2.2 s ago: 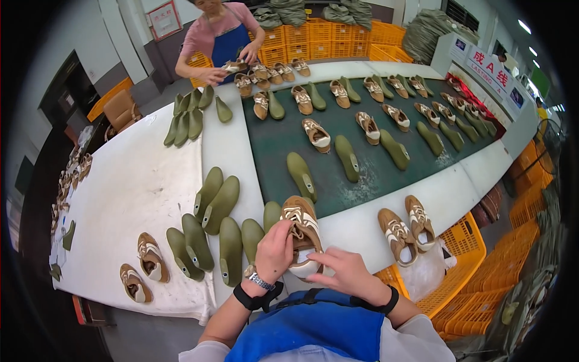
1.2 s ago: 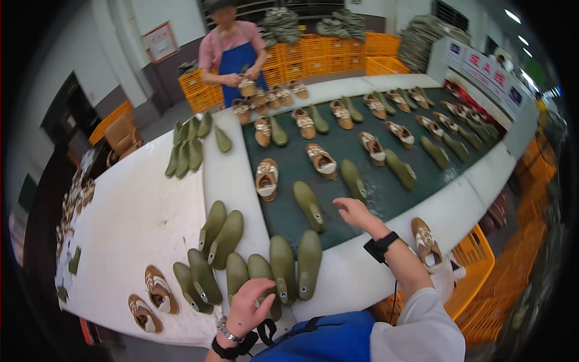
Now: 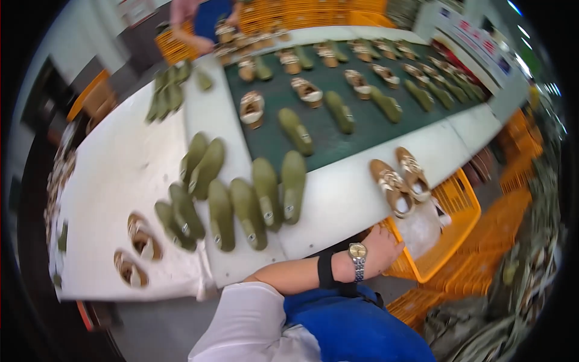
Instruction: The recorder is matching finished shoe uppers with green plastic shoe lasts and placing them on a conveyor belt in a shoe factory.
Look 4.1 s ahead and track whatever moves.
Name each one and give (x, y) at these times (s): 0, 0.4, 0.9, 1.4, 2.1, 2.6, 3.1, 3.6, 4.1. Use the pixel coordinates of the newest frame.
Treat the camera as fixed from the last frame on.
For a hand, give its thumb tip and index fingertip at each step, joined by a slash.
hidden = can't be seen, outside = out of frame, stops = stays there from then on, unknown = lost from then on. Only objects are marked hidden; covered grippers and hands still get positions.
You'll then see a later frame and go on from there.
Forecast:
brown and white shoe upper: hidden hidden hidden hidden hidden hidden (481, 270) (460, 259) (459, 257)
brown and white shoe upper: hidden hidden hidden hidden (496, 354) (479, 252) (493, 263) (479, 227) (478, 227)
brown and white shoe upper: hidden hidden outside (496, 353) (490, 242) (496, 233) (499, 259) (482, 237) (480, 237)
left hand: (386, 262)/(400, 247) (388, 281)/(402, 265) (426, 292)/(441, 284) (432, 289)/(442, 282) (488, 243)/(489, 237) (489, 240)/(491, 228) (489, 263)/(485, 258) (470, 248)/(466, 238) (470, 245)/(465, 239)
right hand: (498, 298)/(505, 293) (467, 361)/(468, 361) outside (482, 358)/outside (499, 348)/(497, 347) (504, 328)/(507, 329) (489, 310)/(489, 304) (485, 354)/(483, 356) (494, 321)/(493, 325)

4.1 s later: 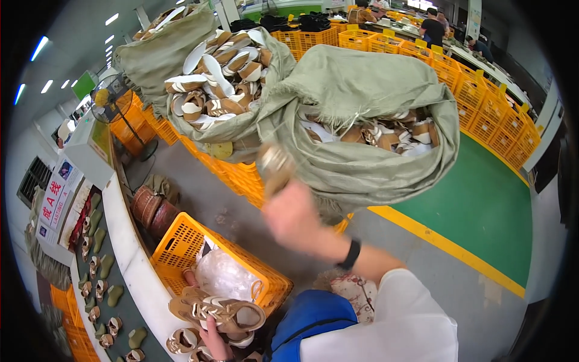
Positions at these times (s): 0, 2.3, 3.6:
brown and white shoe upper: (226, 313) outside (135, 311)
left hand: (208, 318)/(207, 310) outside (127, 331)/(135, 329)
right hand: (271, 219)/(275, 219) (384, 214)/(377, 205) (417, 145)/(420, 144)

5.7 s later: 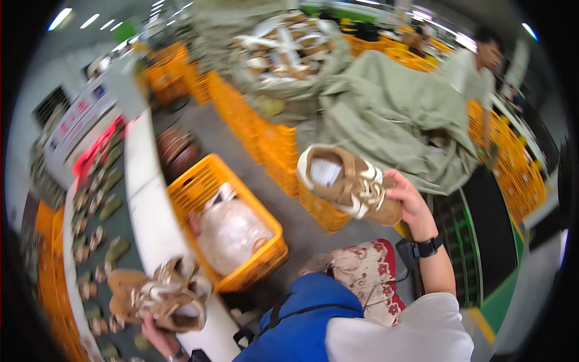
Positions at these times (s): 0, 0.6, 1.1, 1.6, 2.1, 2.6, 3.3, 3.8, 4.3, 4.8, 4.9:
brown and white shoe upper: (161, 301) outside (202, 343) (194, 351) (194, 351) (194, 351) (194, 351) (196, 361) outside stops
brown and white shoe upper: (131, 285) outside (187, 356) (193, 361) stops
brown and white shoe upper: (349, 185) (166, 288) (171, 317) (199, 321) (222, 235) hidden hidden hidden hidden hidden hidden
left hand: (145, 312)/(149, 306) outside (200, 346)/(197, 358) (208, 325)/(194, 312) (218, 257)/(221, 247) (227, 259)/(231, 253) (211, 299)/(212, 292) outside outside outside outside
right hand: (388, 193)/(383, 173) (173, 264)/(160, 262) (157, 310)/(158, 319) (180, 311)/(175, 319) (239, 277)/(229, 260) (435, 149)/(434, 147) (343, 106)/(339, 101) (205, 355)/outside outside outside outside

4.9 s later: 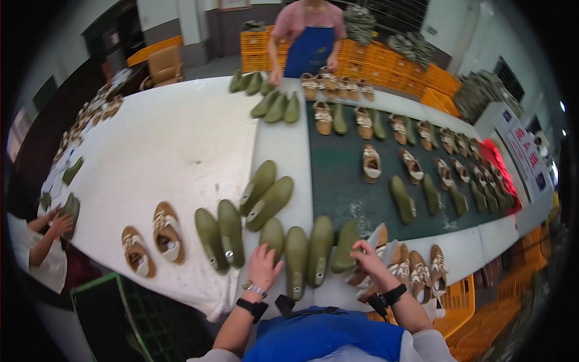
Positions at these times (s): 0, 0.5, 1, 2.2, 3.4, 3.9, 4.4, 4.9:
brown and white shoe upper: (373, 249) (373, 249) (384, 257) (359, 254) (345, 271) (346, 251) (355, 178) (359, 166)
green plastic shoe last: (345, 246) (358, 194) (373, 200) (373, 200) (373, 200) (373, 200) (373, 200) (375, 195)
left hand: (281, 264)/(273, 252) (272, 263)/(271, 254) (269, 258)/(267, 249) (349, 275)/(345, 250) (297, 270)/(294, 258) (307, 257)/(312, 242) (283, 275)/(279, 260) (284, 278)/(283, 265)
right hand: (352, 253)/(354, 250) (356, 217)/(354, 213) (372, 263)/(366, 249) (365, 251)/(372, 224) (337, 262)/(348, 254) (323, 294)/(323, 279) (348, 196)/(347, 186) (370, 215)/(373, 198)

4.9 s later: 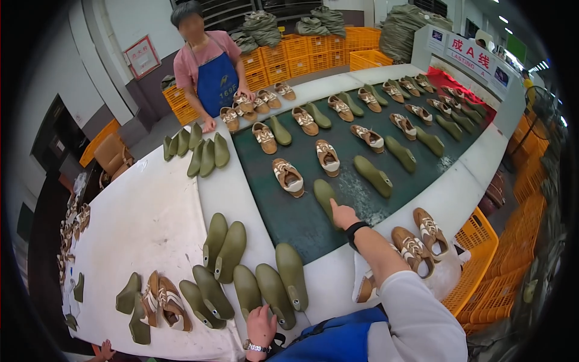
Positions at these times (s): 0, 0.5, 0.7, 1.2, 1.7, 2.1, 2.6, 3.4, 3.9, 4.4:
brown and white shoe upper: (364, 279) (364, 279) (376, 275) (346, 286) (315, 291) (318, 290) (315, 297) (306, 296) (250, 299) (236, 312)
green plastic shoe last: (327, 200) (332, 213) (339, 211) stops
green plastic shoe last: (291, 275) (291, 275) (291, 275) (291, 275) (291, 275) hidden hidden hidden (285, 275) (283, 225)
left hand: (276, 318)/(269, 307) (274, 331)/(267, 321) (277, 323)/(271, 313) (333, 302)/(325, 279) (303, 293)/(291, 274) (291, 290)/(290, 282) (304, 298)/(310, 287) (289, 294)/(280, 285) (240, 305)/(234, 296) (225, 322)/(218, 315)
right hand: (337, 216)/(333, 199) (343, 222)/(333, 212) (372, 244)/(363, 238) (333, 286)/(340, 257) (324, 288)/(321, 272) (335, 279)/(335, 271) (329, 289)/(331, 284) (325, 297)/(305, 290) (289, 304)/(282, 292) (290, 247)/(289, 243)

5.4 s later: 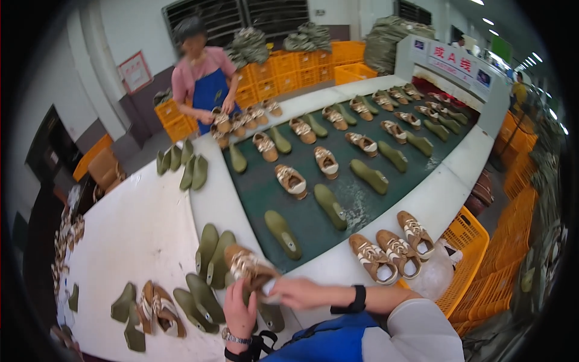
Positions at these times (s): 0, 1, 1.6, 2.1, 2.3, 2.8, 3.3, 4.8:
brown and white shoe upper: (252, 271) (255, 202) stops
brown and white shoe upper: (373, 259) (373, 259) (368, 258) (313, 281) (310, 282) (307, 285) (305, 275) (302, 288)
left hand: (252, 295)/(245, 283) (252, 320)/(241, 309) (249, 314)/(237, 298) (311, 292)/(306, 278) (299, 288)/(294, 276) (297, 297)/(289, 283) (287, 295)/(276, 280) (289, 309)/(293, 306)
right hand: (280, 301)/(271, 292) (292, 232)/(283, 229) (381, 271)/(385, 260) (321, 290)/(325, 284) (322, 289)/(321, 279) (315, 296)/(304, 290) (313, 303)/(307, 306) (313, 288)/(315, 276)

